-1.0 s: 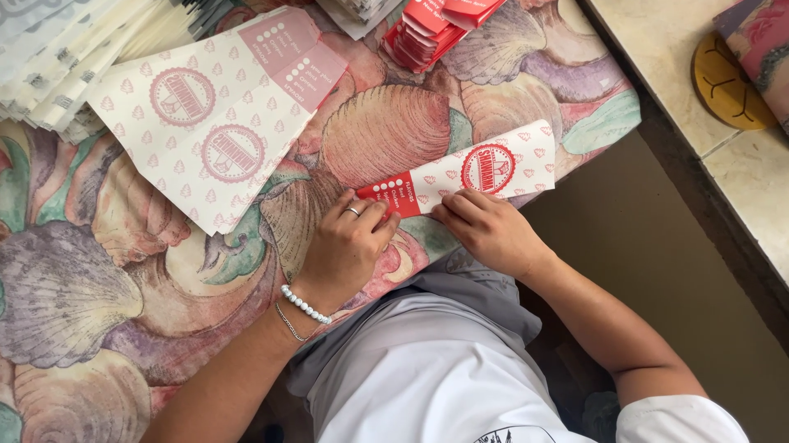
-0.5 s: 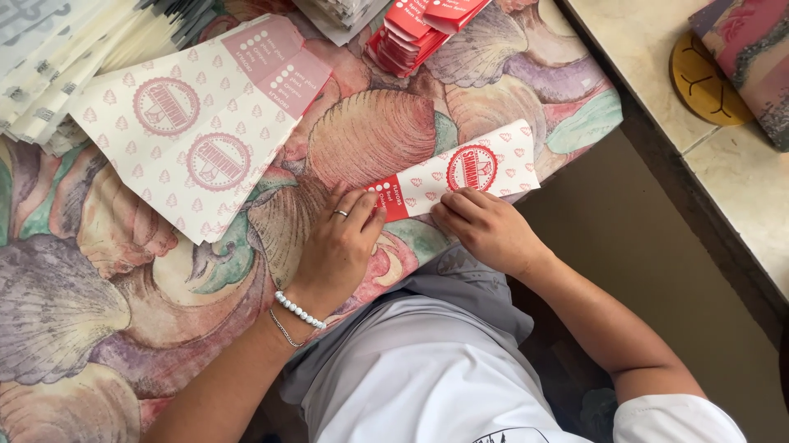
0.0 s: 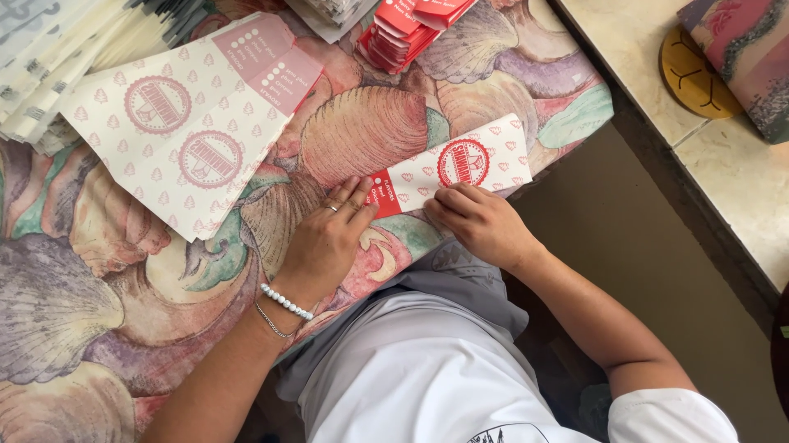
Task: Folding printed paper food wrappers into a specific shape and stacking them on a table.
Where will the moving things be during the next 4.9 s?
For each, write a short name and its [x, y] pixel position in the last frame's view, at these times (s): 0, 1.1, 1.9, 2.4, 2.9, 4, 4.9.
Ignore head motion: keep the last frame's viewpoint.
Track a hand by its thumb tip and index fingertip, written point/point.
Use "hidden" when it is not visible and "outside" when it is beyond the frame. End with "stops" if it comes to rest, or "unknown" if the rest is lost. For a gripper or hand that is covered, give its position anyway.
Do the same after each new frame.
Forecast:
left hand: [354, 224]/[374, 207] [373, 230]/[387, 219] [371, 226]/[387, 214] [361, 217]/[376, 205] [360, 222]/[378, 205] [373, 219]/[379, 210] [386, 234]/[411, 212]
right hand: [437, 213]/[431, 208] [460, 208]/[454, 202] [445, 209]/[443, 204] [460, 205]/[455, 199] [426, 212]/[427, 211] [399, 185]/[394, 177] [486, 199]/[473, 195]

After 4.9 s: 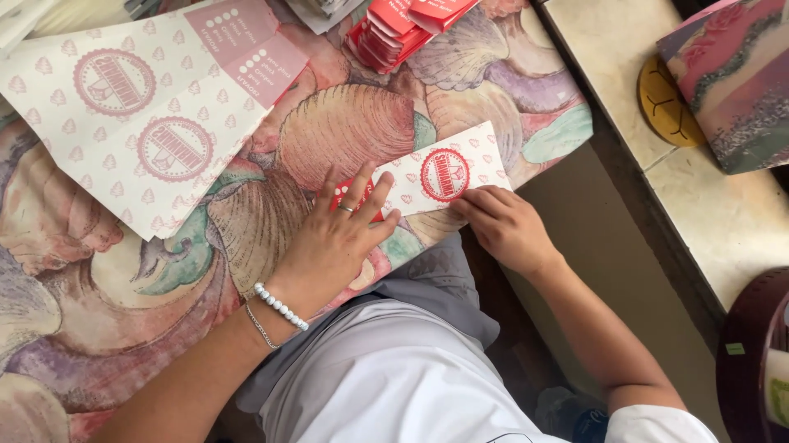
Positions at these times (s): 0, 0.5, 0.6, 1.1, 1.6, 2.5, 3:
left hand: [363, 239]/[390, 218] [358, 223]/[389, 216] [359, 223]/[390, 216] [378, 219]/[406, 206] [380, 225]/[417, 211] [379, 232]/[418, 211] [340, 192]/[350, 177]
right hand: [466, 210]/[454, 204] [483, 209]/[476, 200] [482, 209]/[475, 201] [444, 189]/[420, 165] [486, 147]/[471, 137] [486, 213]/[456, 207] [477, 204]/[454, 197]

